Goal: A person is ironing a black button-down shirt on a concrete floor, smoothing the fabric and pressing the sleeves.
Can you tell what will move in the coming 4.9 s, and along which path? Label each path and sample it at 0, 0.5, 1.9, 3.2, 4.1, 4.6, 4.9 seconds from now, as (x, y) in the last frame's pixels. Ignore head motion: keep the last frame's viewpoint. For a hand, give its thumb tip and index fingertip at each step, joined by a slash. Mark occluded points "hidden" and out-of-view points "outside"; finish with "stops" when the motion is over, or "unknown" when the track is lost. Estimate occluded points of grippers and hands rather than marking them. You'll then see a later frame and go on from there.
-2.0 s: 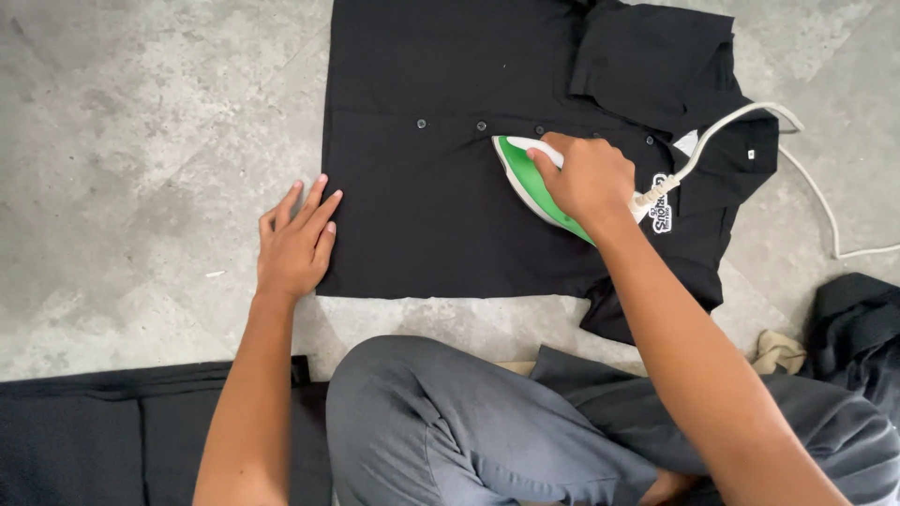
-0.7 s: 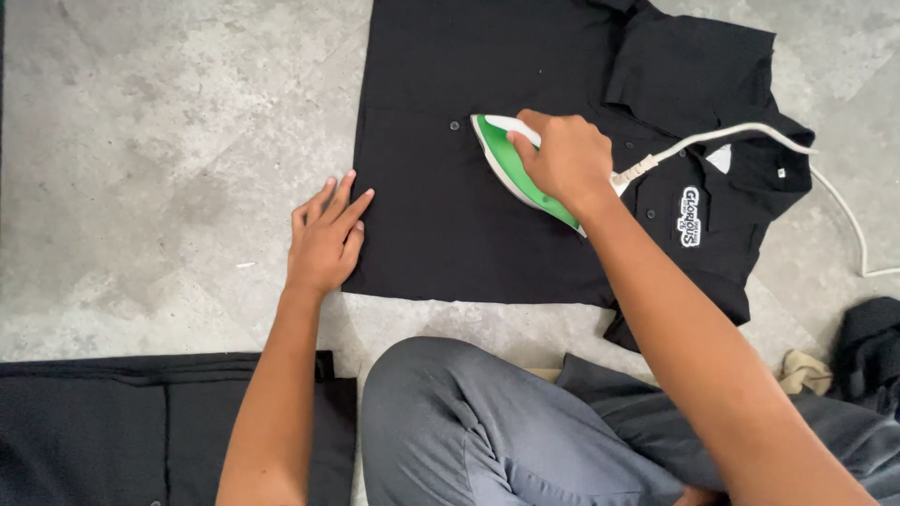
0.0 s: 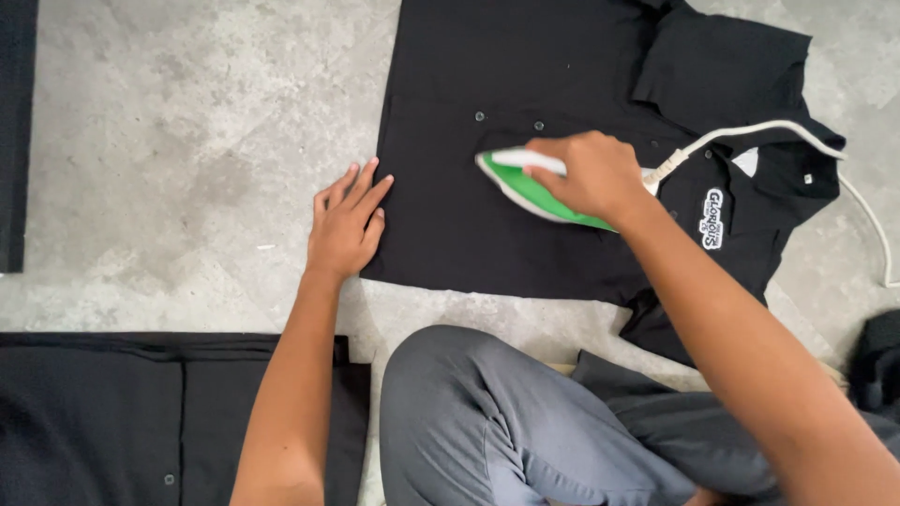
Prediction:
green and white clothes iron: (551, 186) (536, 200) (597, 254) (472, 154) (470, 139) (464, 165) (478, 177)
left hand: (380, 211)/(394, 180) (379, 209)/(395, 180) (384, 212)/(393, 181) (372, 243)/(386, 215) stops
right hand: (538, 171)/(532, 151) (521, 183)/(517, 162) (584, 261)/(575, 238) (451, 131)/(450, 114) (451, 108)/(454, 94) (445, 152)/(438, 132) (460, 164)/(452, 146)

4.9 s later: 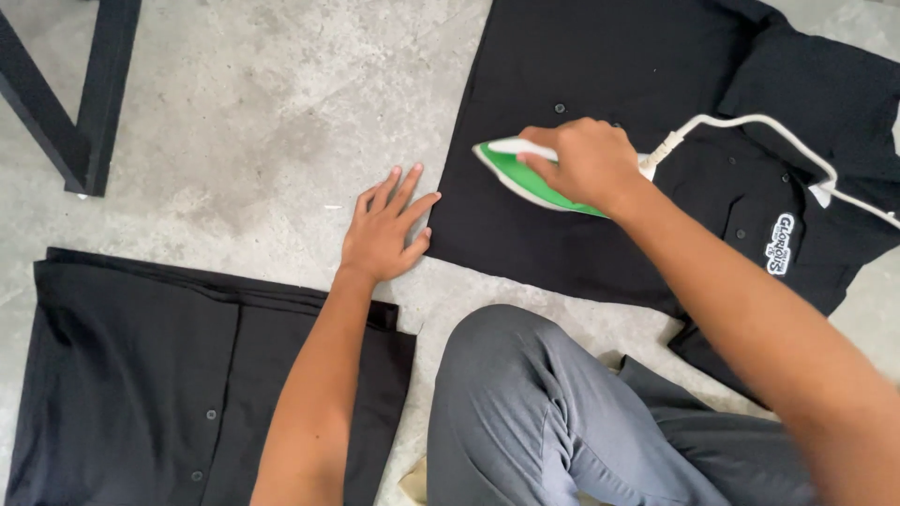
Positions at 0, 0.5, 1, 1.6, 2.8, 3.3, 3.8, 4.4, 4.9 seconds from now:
green and white clothes iron: (547, 174) (529, 209) (518, 239) (523, 235) (563, 215) (571, 184) (540, 172) (541, 201) (547, 203)
left hand: (429, 232)/(439, 196) (420, 226)/(436, 198) (416, 220)/(437, 199) (414, 220)/(436, 199) (434, 241)/(448, 199) (433, 240)/(447, 197) (429, 239)/(445, 197) stops
right hand: (533, 159)/(525, 140) (513, 204)/(506, 182) (497, 246)/(491, 226) (503, 234)/(496, 213) (549, 206)/(542, 185) (561, 157)/(558, 142) (524, 147)/(520, 135) (525, 186)/(523, 171) (529, 197)/(520, 178)

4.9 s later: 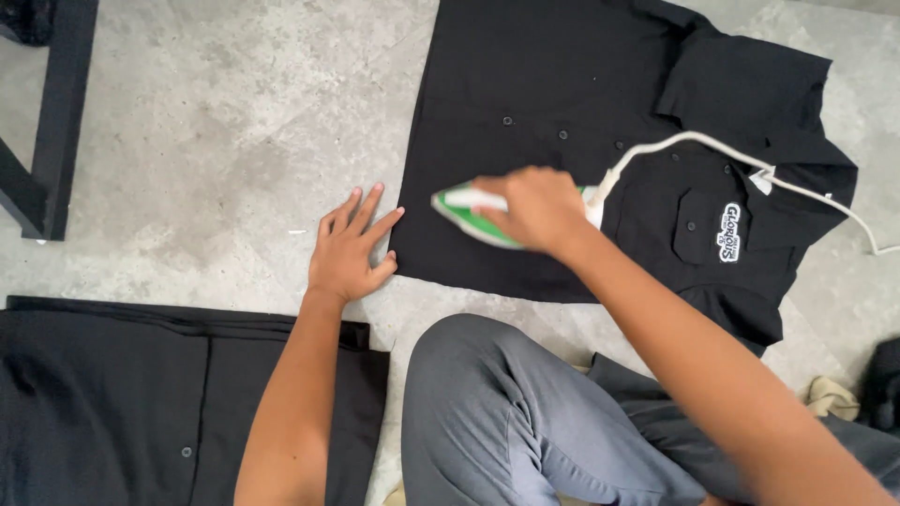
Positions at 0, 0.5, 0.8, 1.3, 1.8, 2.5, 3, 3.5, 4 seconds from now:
green and white clothes iron: (506, 214) (520, 224) (583, 251) (609, 261) (573, 255) (585, 203) (576, 187) (575, 216) (638, 211)
right hand: (488, 210)/(479, 192) (506, 222)/(493, 201) (568, 257)/(556, 238) (592, 271)/(582, 252) (558, 261)/(547, 241) (582, 177)/(584, 150) (570, 156)/(572, 134) (573, 191)/(570, 170) (640, 181)/(643, 160)

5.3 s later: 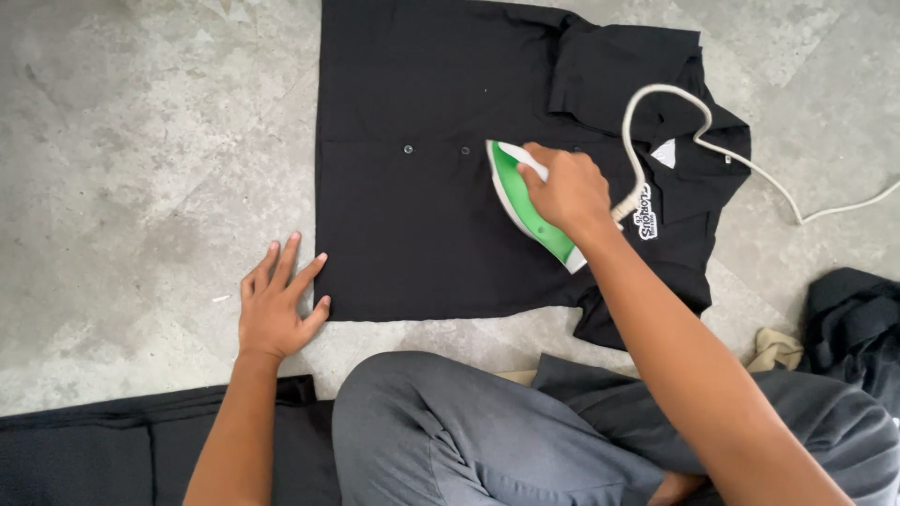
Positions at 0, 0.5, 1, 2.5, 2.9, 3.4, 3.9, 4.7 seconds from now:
green and white clothes iron: (534, 202) (534, 200) (538, 211) (483, 217) (437, 212) (398, 200) (381, 202) (374, 216)
left hand: (329, 299)/(327, 258) (330, 296)/(327, 256) (330, 294)/(326, 255) (327, 295)/(324, 250) (329, 294)/(320, 248) (328, 295)/(318, 250) (324, 297)/(316, 250) (327, 297)/(288, 237)
right hand: (526, 171)/(529, 151) (524, 171)/(523, 151) (530, 182)/(527, 163) (470, 196)/(467, 174) (423, 194)/(417, 172) (379, 177)/(374, 155) (360, 183)/(350, 162) (354, 203)/(340, 182)

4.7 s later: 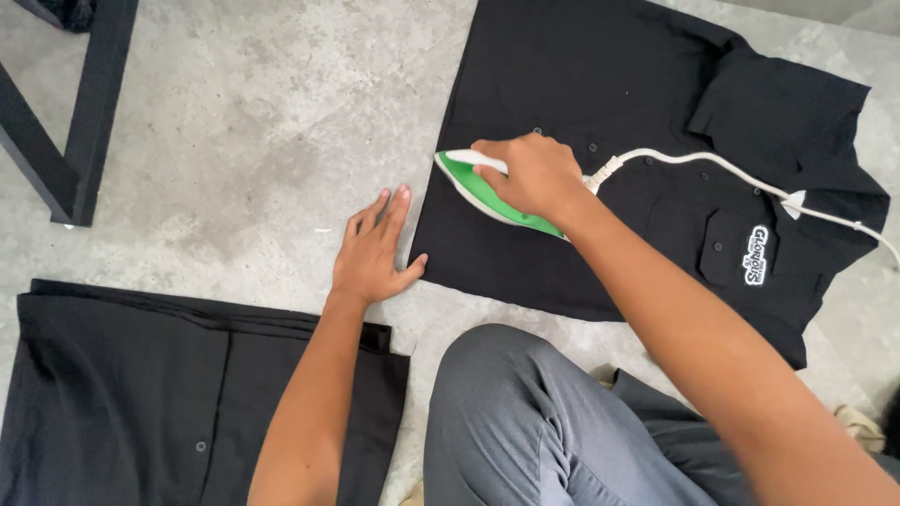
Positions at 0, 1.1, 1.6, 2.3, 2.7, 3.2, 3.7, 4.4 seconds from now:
green and white clothes iron: (501, 191) (482, 241) (486, 228) (511, 195) (553, 239) (589, 277) (676, 256) (733, 240)
left hand: (426, 259)/(408, 192) (440, 292)/(405, 192) (443, 287)/(405, 188) (443, 274)/(431, 207) (441, 268)/(434, 206) (434, 271)/(432, 212) (421, 259)/(428, 217) (563, 219)/(584, 175)
right hand: (488, 173)/(476, 151) (471, 255)/(451, 241) (474, 220)/(461, 194) (496, 179)/(486, 159) (543, 247)/(523, 227) (571, 291)/(554, 272) (673, 241)/(662, 215) (746, 206)/(742, 191)

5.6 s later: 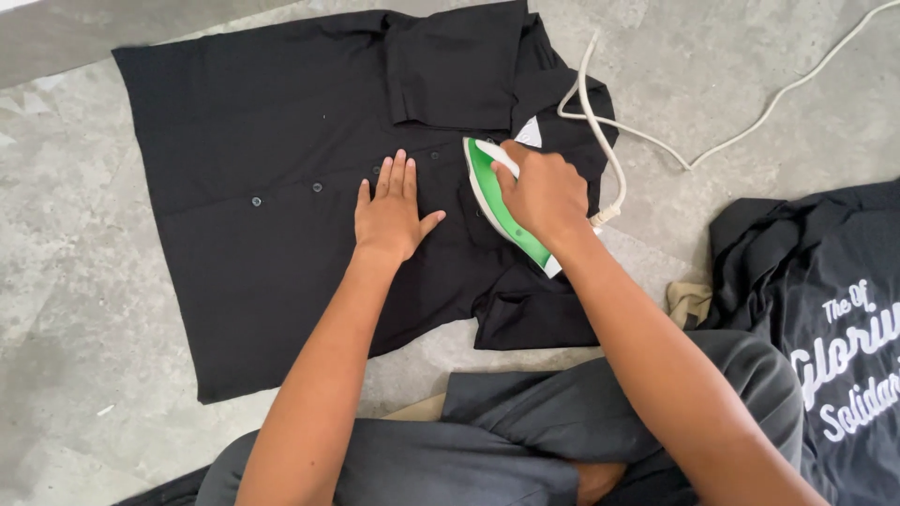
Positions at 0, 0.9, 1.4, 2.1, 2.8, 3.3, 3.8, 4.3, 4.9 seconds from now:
green and white clothes iron: (513, 202) (535, 213) (578, 211) (577, 182) (588, 187) (644, 165) (710, 116) (730, 95) (753, 92)
left hand: (440, 212)/(408, 164) (441, 242)/(411, 159) (442, 245)/(413, 161) (440, 244)/(412, 160) (441, 245)/(413, 160) (484, 240)/(453, 183) (692, 253)/(677, 190) (680, 210)/(676, 153) (679, 193)/(679, 139)
right hand: (501, 170)/(502, 151) (522, 202)/(510, 179) (579, 202)/(567, 175) (564, 172)/(549, 148) (574, 185)/(562, 161) (663, 155)/(649, 125) (787, 86)/(749, 107) (797, 92)/(752, 113) (816, 109)/(794, 112)

